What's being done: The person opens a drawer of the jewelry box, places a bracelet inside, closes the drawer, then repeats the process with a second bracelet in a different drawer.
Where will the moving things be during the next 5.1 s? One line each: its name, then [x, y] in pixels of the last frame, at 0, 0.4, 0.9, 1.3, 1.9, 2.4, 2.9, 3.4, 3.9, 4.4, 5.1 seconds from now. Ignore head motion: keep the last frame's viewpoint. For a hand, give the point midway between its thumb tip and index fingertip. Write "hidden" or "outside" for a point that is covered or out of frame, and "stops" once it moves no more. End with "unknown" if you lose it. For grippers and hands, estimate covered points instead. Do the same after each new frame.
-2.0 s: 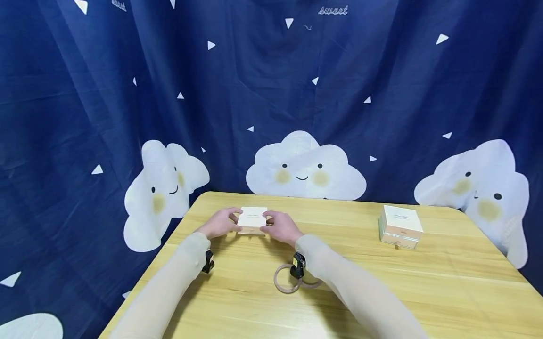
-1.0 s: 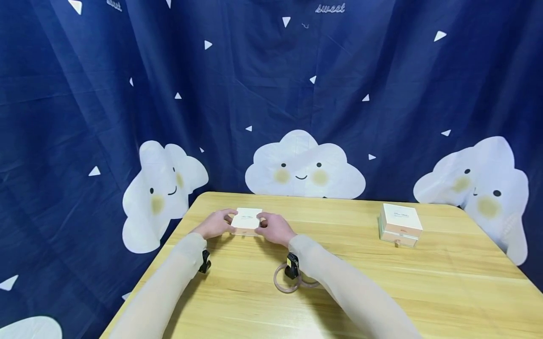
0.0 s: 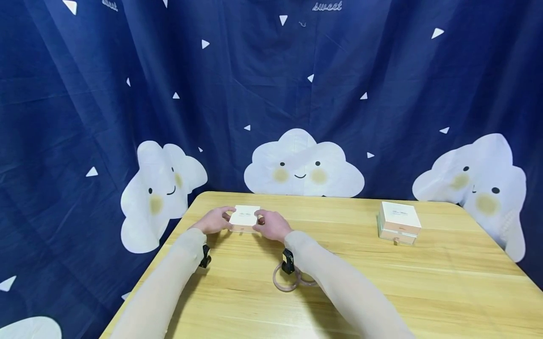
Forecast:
left hand: [232, 219] [232, 218] [232, 218] [232, 218] [231, 218] [232, 218] [234, 213] [257, 211] [281, 217] [300, 223] [322, 227]
right hand: [251, 222] [251, 221] [251, 221] [251, 221] [251, 221] [251, 221] [258, 219] [271, 221] [286, 223] [306, 225] [330, 223]

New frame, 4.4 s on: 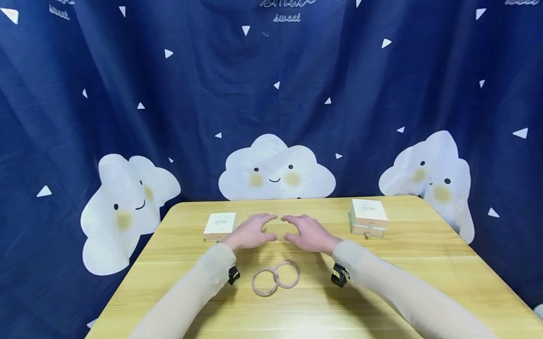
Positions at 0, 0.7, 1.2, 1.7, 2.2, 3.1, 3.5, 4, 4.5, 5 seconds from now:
left hand: [276, 227] [297, 229] [309, 228] [319, 226] [329, 224] [344, 218] [349, 216] [353, 213] [355, 213] [358, 214]
right hand: [281, 228] [304, 224] [319, 221] [333, 217] [347, 216] [368, 215] [377, 216] stops

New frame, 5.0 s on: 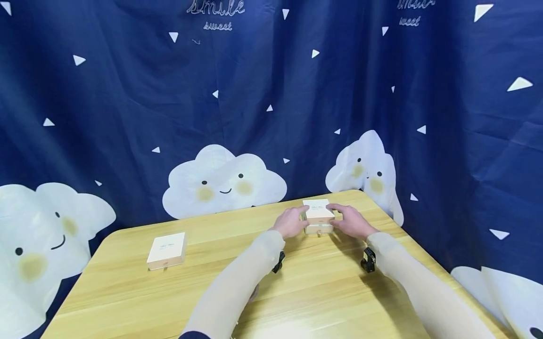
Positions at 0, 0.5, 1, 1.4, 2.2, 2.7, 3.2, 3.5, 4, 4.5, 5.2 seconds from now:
pink jewelry box with drawer: [319, 211] [319, 211] [319, 211] [317, 212] [308, 213] [301, 215] [290, 218] [283, 221] [277, 224] [267, 228] [257, 232]
left hand: [309, 214] [310, 215] [310, 215] [308, 216] [299, 216] [292, 218] [281, 221] [276, 223] [269, 227] [260, 231] [249, 236]
right hand: [328, 214] [327, 214] [327, 214] [326, 214] [318, 215] [311, 218] [300, 220] [295, 222] [288, 225] [278, 228] [268, 233]

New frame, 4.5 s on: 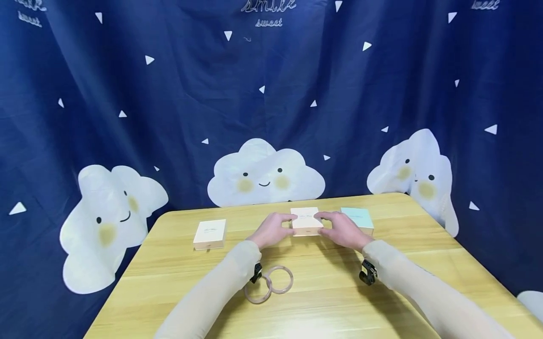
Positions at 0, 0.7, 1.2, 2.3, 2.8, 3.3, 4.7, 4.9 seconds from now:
pink jewelry box with drawer: [306, 221] [296, 225] [290, 226] [280, 228] [277, 227] stops
left hand: [297, 225] [286, 229] [281, 230] [270, 232] [267, 232] [267, 229] stops
right hand: [316, 224] [305, 228] [299, 229] [288, 231] [285, 230] stops

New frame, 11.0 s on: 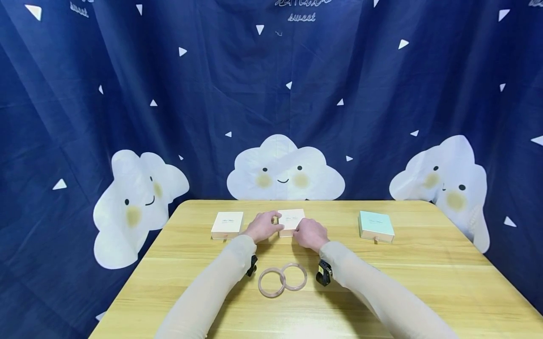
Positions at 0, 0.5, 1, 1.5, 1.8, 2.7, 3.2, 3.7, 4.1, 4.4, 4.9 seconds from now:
right hand: [296, 239] [294, 241] [294, 244] [295, 246] [296, 247] [294, 250] [294, 253] [294, 254] [295, 256] [295, 257] [298, 259]

